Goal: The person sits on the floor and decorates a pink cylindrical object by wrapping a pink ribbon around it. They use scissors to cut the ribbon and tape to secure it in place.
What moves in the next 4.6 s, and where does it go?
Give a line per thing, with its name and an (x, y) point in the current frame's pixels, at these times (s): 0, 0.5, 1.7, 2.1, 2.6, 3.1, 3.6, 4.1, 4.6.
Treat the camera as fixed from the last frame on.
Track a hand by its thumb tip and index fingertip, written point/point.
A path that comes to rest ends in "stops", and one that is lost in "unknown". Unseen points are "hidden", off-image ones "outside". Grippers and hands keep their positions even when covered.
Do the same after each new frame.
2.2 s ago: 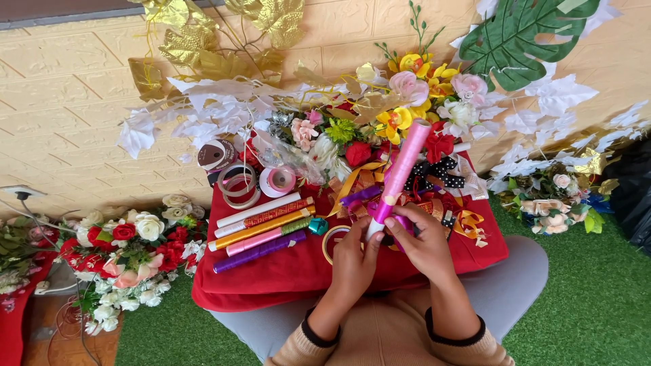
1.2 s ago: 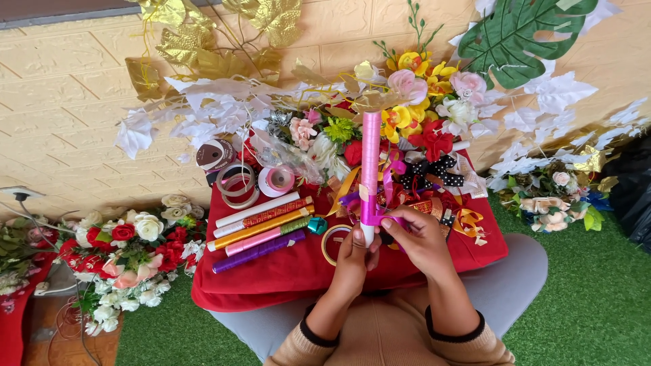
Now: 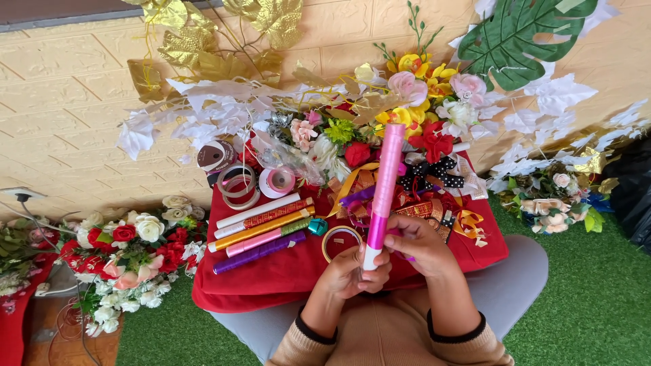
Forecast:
pink ribbon-wrapped tube: (384, 195) (391, 201) (365, 181) (360, 182) (372, 193) (382, 199) (400, 180) (369, 180) (350, 175)
magenta satin ribbon: (388, 232) (386, 240) (392, 219) (387, 221) (384, 232) (388, 237) (394, 219) (387, 221) (380, 218)
left hand: (363, 246)/(379, 262) (367, 255)/(373, 273) (376, 233)/(382, 232) (365, 234)/(379, 233) (369, 250)/(388, 259) (373, 255)/(391, 268) (366, 229)/(370, 217) (375, 234)/(374, 218) (361, 227)/(373, 226)
right hand: (380, 237)/(377, 235) (383, 248)/(369, 239) (384, 225)/(388, 221) (389, 223)/(388, 223) (382, 237)/(378, 237) (385, 244)/(370, 243) (391, 224)/(379, 213) (374, 227)/(378, 212) (378, 222)/(380, 219)

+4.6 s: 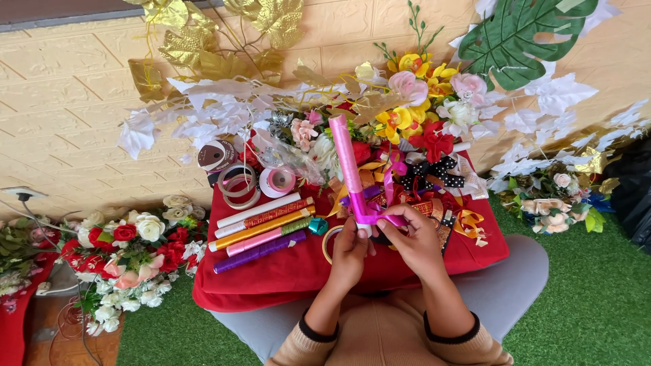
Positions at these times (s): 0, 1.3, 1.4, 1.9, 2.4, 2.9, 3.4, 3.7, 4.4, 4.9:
pink ribbon-wrapped tube: (350, 175) (357, 182) (355, 182) (378, 184) (378, 179) (356, 174) (369, 182) (373, 183) (360, 174) (354, 175)
magenta satin ribbon: (380, 218) (370, 221) (370, 220) (383, 220) (387, 223) (373, 231) (366, 230) (370, 230) (371, 227) (365, 228)
left hand: (361, 227)/(373, 225) (355, 236)/(374, 245) (354, 235)/(373, 246) (360, 230)/(378, 246) (361, 231)/(388, 240) (338, 229)/(366, 250) (337, 231)/(362, 262) (339, 229)/(370, 261) (350, 235)/(373, 245) (340, 234)/(369, 249)
right hand: (378, 222)/(380, 218) (370, 219)/(370, 217) (371, 225)/(373, 223) (373, 223)/(377, 217) (375, 225)/(385, 226) (373, 232)/(378, 234) (372, 238)/(378, 237) (373, 235)/(382, 233) (370, 229)/(373, 231) (367, 232)/(368, 235)

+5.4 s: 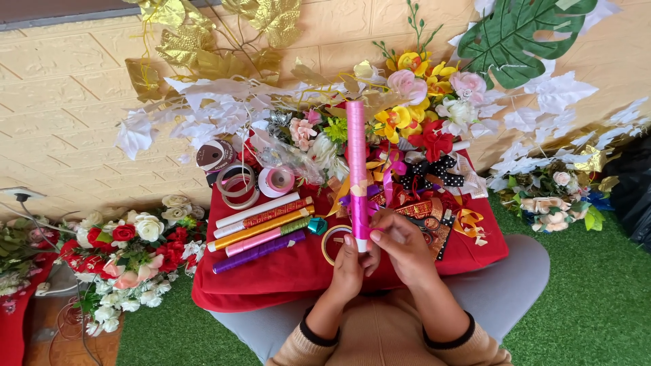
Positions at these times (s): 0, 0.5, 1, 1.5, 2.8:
pink ribbon-wrapped tube: (358, 176) (364, 177) (357, 173) (362, 175) (380, 181)
left hand: (344, 236)/(372, 257) (363, 228)/(358, 233) (355, 232)/(369, 234) (352, 237)/(375, 254) (349, 230)/(375, 253)
right hand: (371, 236)/(376, 234) (358, 248)/(361, 248) (378, 236)/(380, 239) (383, 233)/(386, 236) (371, 235)/(363, 226)

